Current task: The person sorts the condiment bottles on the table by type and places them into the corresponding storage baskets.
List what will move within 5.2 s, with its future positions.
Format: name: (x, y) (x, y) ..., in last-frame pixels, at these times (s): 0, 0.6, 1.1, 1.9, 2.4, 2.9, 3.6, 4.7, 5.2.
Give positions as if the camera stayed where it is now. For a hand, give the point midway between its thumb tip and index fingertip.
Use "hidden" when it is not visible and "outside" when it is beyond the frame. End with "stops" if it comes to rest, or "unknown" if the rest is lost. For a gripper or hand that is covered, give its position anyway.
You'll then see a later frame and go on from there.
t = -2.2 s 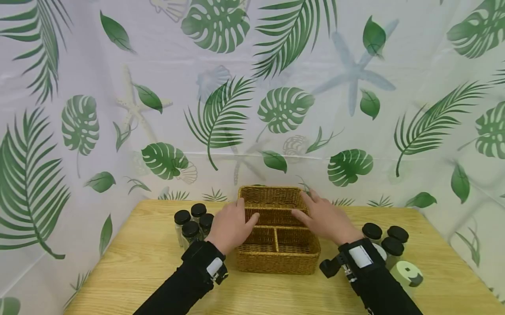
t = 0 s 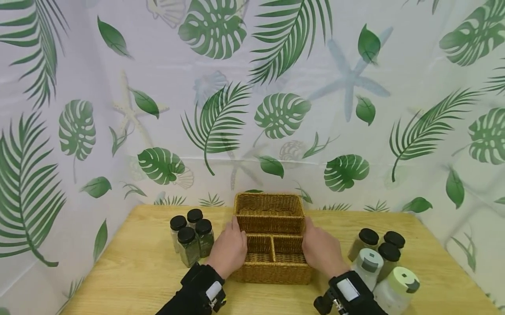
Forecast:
wicker divided basket: (271, 238) (271, 245) (272, 253) (273, 263) stops
white shaker with blue lid: (365, 270) (365, 270) (365, 270) (365, 270) (365, 270) (365, 270) (365, 270) (334, 261) (317, 235)
left hand: (249, 219) (249, 225) (247, 232) (248, 243) stops
right hand: (310, 218) (312, 225) (312, 232) (313, 242) (313, 244) (317, 240) (350, 241) (351, 249) (342, 222)

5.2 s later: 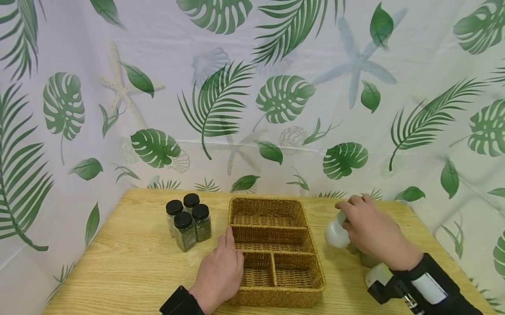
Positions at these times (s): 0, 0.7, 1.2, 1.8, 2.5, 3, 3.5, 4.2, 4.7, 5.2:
white shaker with blue lid: (339, 230) (300, 201) (271, 205) (259, 210) (251, 213) (250, 214) (251, 212) (255, 210) stops
right hand: (341, 211) (306, 186) (276, 189) (263, 196) (255, 201) (254, 201) (255, 198) (280, 197) (306, 202) (327, 214)

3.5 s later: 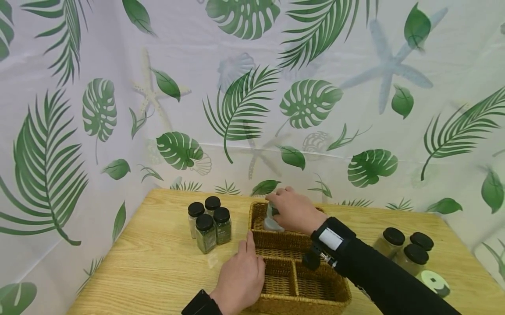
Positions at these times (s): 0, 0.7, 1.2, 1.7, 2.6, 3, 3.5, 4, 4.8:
white shaker with green lid: (431, 286) (431, 286) (431, 286) (431, 286) (431, 286) (431, 286) (431, 286) (431, 286) (443, 301)
right hand: (276, 204) (302, 204) (329, 210) (353, 223) (389, 248) (397, 255) (403, 263) (404, 271) (409, 273)

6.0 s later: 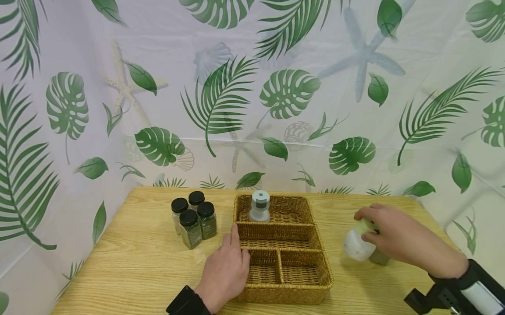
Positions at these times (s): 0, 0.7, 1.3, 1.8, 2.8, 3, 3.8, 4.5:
white shaker with green lid: (361, 241) (329, 214) (305, 205) (297, 206) (289, 210) (288, 210) (287, 211) (291, 208)
right hand: (355, 225) (326, 201) (306, 191) (298, 193) (289, 199) (288, 201) (288, 199) (291, 196)

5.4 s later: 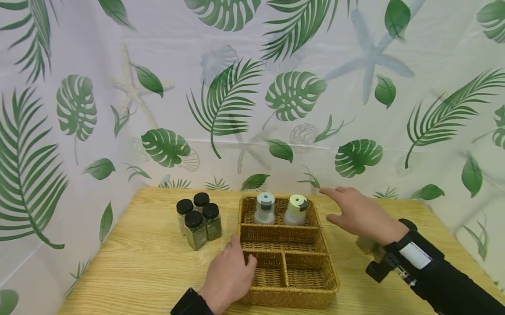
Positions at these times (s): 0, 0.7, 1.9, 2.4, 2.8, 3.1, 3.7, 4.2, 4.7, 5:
black-lidded jar of brown spice: (365, 244) (365, 244) (369, 236) (366, 234) (360, 229) (356, 223) (334, 217) (310, 219) (287, 225) (276, 231)
right hand: (325, 200) (357, 213) (370, 220) (365, 218) (359, 214) (355, 209) (334, 203) (314, 207) (293, 214) (281, 219)

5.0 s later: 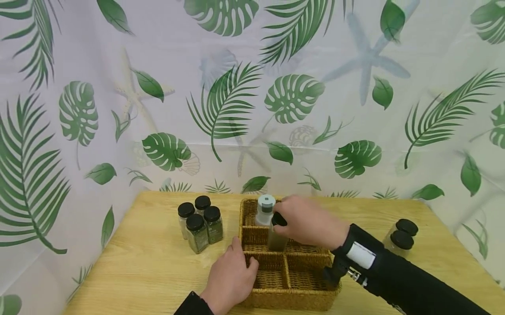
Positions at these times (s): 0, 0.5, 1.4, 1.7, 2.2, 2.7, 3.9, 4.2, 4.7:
black-lidded jar of brown spice: (277, 233) (265, 237) (255, 238) stops
right hand: (282, 220) (270, 227) (262, 230) (262, 231) (260, 231) (266, 226) (339, 225) (354, 227) (370, 232)

